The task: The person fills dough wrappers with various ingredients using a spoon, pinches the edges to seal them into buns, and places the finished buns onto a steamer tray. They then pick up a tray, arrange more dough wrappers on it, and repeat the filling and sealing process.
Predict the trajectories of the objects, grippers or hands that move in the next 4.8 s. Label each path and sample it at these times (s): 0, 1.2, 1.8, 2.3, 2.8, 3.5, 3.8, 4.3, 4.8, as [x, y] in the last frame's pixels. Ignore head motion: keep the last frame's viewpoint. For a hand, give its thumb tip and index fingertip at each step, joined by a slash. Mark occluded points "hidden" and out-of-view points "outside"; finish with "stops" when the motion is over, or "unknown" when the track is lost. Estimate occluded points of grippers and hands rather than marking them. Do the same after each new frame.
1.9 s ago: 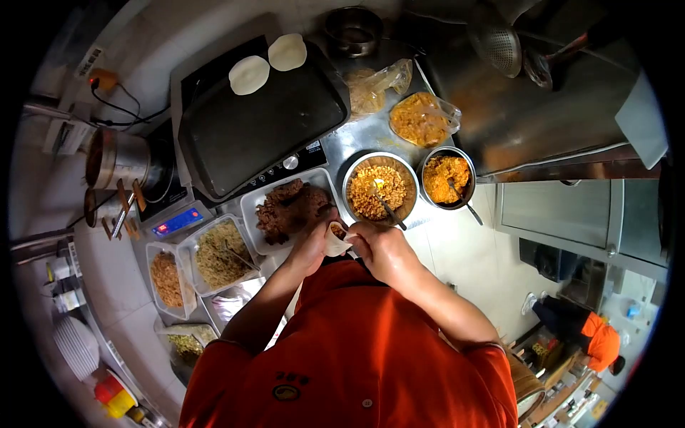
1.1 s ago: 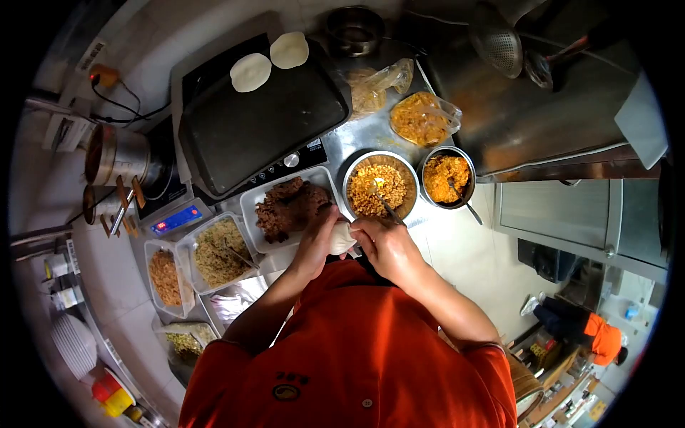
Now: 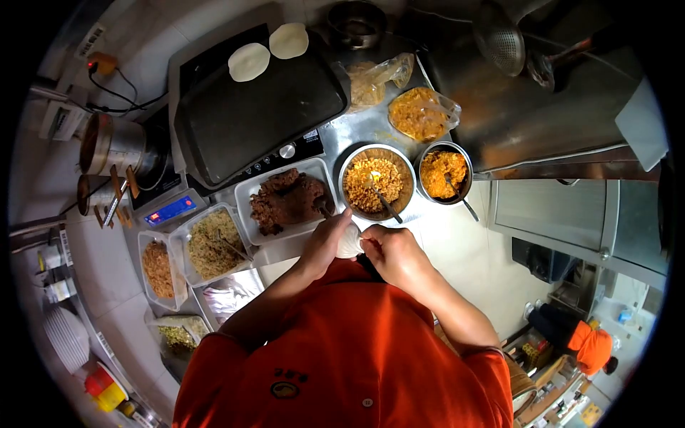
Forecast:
white pleated bun: [349, 241] [354, 253] [323, 236] [303, 230] [319, 220] [342, 208] [344, 206] [356, 202] [338, 205]
left hand: [348, 209]/[361, 224] [358, 218]/[371, 236] [308, 208]/[326, 219] [285, 208]/[307, 213] [302, 197]/[322, 202] [328, 185]/[347, 189] [331, 182]/[352, 186] [337, 179]/[356, 183] [311, 178]/[339, 182]
right hand: [368, 240]/[368, 237] [378, 260]/[368, 243] [370, 210]/[371, 199] [355, 173]/[351, 168] [371, 185]/[371, 178] [362, 212]/[361, 201] [367, 212]/[360, 205] [370, 207]/[373, 195] [394, 193]/[399, 167]

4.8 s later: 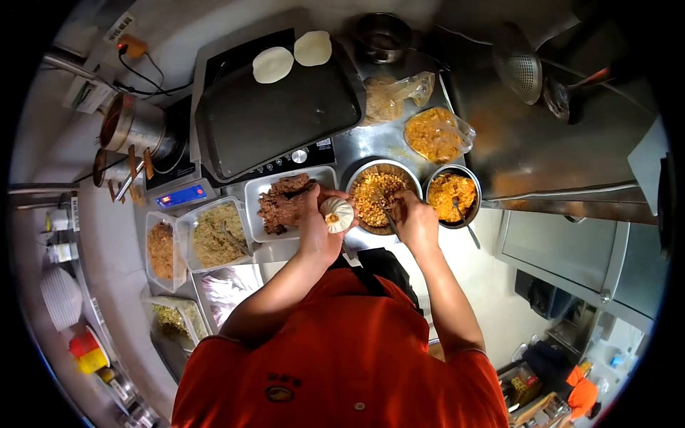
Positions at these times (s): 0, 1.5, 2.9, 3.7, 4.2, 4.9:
white pleated bun: [336, 215] outside outside hidden hidden hidden
left hand: [315, 186]/[341, 193] [451, 398]/[444, 399] [445, 365]/[439, 371] [225, 254]/[246, 252] [264, 65]/[254, 43] [271, 66]/[265, 58]
right hand: [397, 210]/[405, 185] outside outside [353, 228]/[363, 197] [381, 244]/[383, 225] [401, 225]/[399, 207]

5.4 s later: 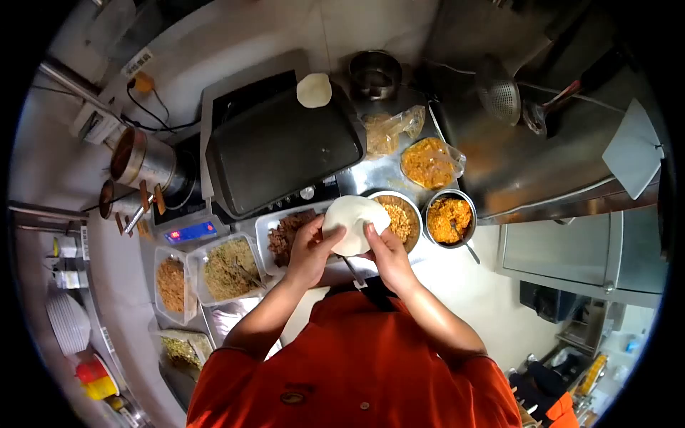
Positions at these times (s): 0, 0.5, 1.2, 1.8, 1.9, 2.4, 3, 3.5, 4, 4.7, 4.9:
round white dough wrapper: [354, 225] [343, 265] [330, 264] [330, 261] [331, 262] [356, 263] [328, 260] [318, 248] [322, 246] [325, 241] [344, 225]
metal spoon: [391, 239] [391, 239] [391, 239] [391, 239] [391, 239] [391, 239] [391, 239] [391, 228] [394, 220] [379, 234] [393, 228]
left hand: [344, 217]/[344, 210] [338, 236]/[358, 239] [319, 236]/[346, 233] [315, 239]/[340, 231] [312, 235]/[339, 230] [345, 255]/[345, 256] [338, 254]/[357, 254] [303, 234]/[332, 229] [306, 229]/[330, 223] [308, 227]/[325, 220] [329, 210]/[344, 205]
right hand: [367, 220]/[357, 221] [347, 252]/[354, 221] [365, 248]/[345, 254] [336, 291]/[338, 278] [348, 290]/[352, 283] [372, 257]/[373, 254] [391, 242]/[398, 238] [400, 236]/[399, 240] [407, 237]/[408, 241] [389, 234]/[383, 234] [402, 235]/[394, 233]

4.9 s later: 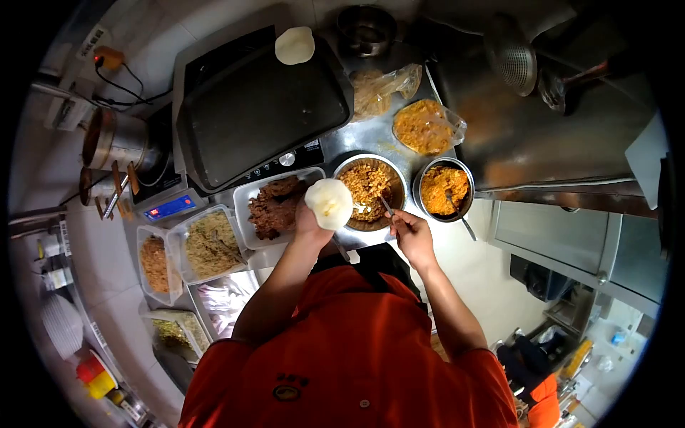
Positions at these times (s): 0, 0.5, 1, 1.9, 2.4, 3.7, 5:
round white dough wrapper: [329, 203] [360, 186] [344, 201] [312, 210] [310, 209] [347, 206] [314, 210]
metal spoon: [384, 203] [381, 207] [358, 229] [390, 190] [374, 213] [358, 226] [381, 198]
left hand: [311, 186]/[328, 180] [343, 166]/[361, 161] [324, 179]/[349, 174] [295, 195]/[310, 184] [292, 194]/[308, 185] [327, 181]/[349, 178] [292, 195]/[312, 184]
right hand: [394, 214]/[385, 212] [396, 232]/[391, 222] [384, 244]/[375, 250] [398, 194]/[397, 193] [375, 216]/[371, 216] [382, 246]/[370, 248] [392, 212]/[389, 209]

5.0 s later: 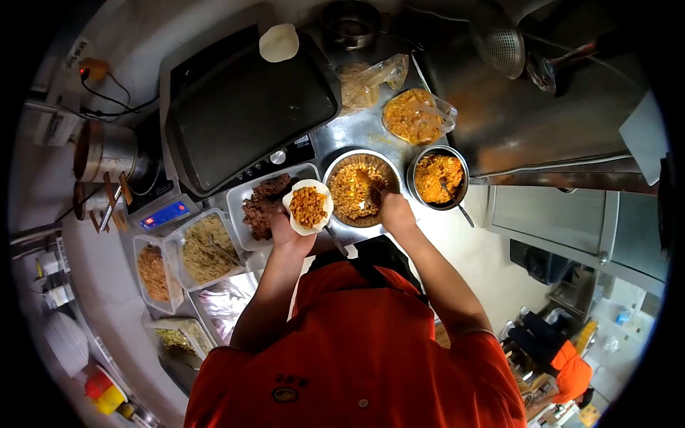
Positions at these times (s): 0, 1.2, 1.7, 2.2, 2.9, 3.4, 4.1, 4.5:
round white dough wrapper: [308, 207] [334, 200] [316, 213] [330, 232] [328, 244] [329, 252] [321, 252] [318, 248]
metal spoon: [375, 190] [351, 215] [364, 206] [371, 196] stops
left hand: [284, 193]/[304, 180] [313, 180]/[333, 172] [293, 202]/[312, 188] [307, 209]/[328, 204] [315, 216]/[334, 217] [318, 222]/[338, 228] [330, 238]/[339, 233] [303, 212]/[325, 227]
right hand: [387, 203]/[384, 201] [377, 235]/[367, 238] [370, 207]/[372, 197] [348, 222]/[348, 215] [353, 237]/[353, 226] [350, 241]/[348, 234] [342, 254]/[341, 244] [333, 247]/[329, 234]

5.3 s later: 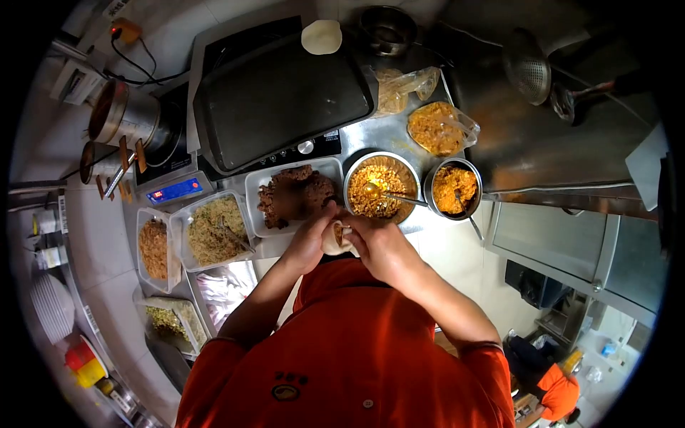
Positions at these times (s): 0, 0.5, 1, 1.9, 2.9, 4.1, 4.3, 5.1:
round white dough wrapper: [337, 238] [334, 240] [337, 240] [354, 252] [309, 234] [373, 205] [380, 201] [413, 234]
left hand: [324, 200]/[342, 215] [324, 204]/[344, 217] [325, 202]/[344, 214] [359, 226]/[365, 237] [294, 211]/[312, 216] [360, 181]/[375, 185] [366, 177]/[382, 182] [380, 191]/[415, 208]
right hand: [355, 235]/[353, 227] [350, 237]/[347, 228] [353, 235]/[353, 225] [374, 258]/[371, 249] [360, 187]/[359, 176] [392, 216]/[393, 209] [395, 208]/[400, 200] [410, 266]/[430, 231]

